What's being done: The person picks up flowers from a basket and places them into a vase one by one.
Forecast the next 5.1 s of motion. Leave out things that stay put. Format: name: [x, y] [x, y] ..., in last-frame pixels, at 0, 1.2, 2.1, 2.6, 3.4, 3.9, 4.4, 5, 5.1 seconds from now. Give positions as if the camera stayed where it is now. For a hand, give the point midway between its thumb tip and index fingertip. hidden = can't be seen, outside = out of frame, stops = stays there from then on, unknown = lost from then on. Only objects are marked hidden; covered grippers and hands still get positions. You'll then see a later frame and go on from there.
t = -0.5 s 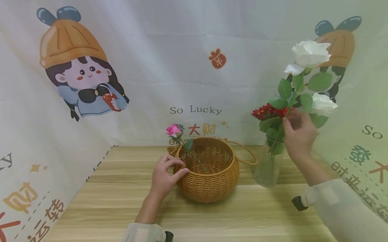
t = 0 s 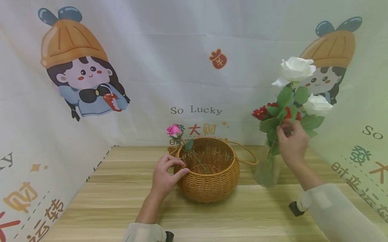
white rose with leafy stem: [297, 71] [302, 78] [305, 100] [303, 104] stops
right hand: [270, 124] [271, 128] [269, 133] [262, 138] [235, 142] [222, 141] [210, 135] [198, 140] [197, 144]

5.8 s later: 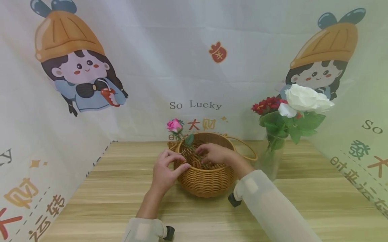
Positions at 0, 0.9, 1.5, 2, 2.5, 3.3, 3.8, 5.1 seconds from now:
pink rose with leafy stem: [175, 126] [176, 124] [180, 118] [183, 116] [184, 112] [203, 96] [228, 79] [277, 57]
right hand: [194, 155] [194, 153] [197, 149] [198, 147] [198, 146] [203, 138] [217, 126] [261, 105]

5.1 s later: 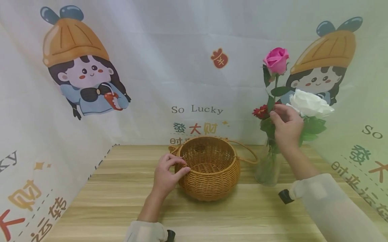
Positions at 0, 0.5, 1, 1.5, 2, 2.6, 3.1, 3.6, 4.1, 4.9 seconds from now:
pink rose with leafy stem: [277, 63] [300, 52] [305, 54] [293, 68] [291, 76] [283, 84] [282, 89] [280, 91] [276, 97] [277, 98]
right hand: [262, 109] [270, 103] [274, 104] [271, 114] [271, 119] [271, 125] [271, 129] [271, 130] [270, 133] [268, 139]

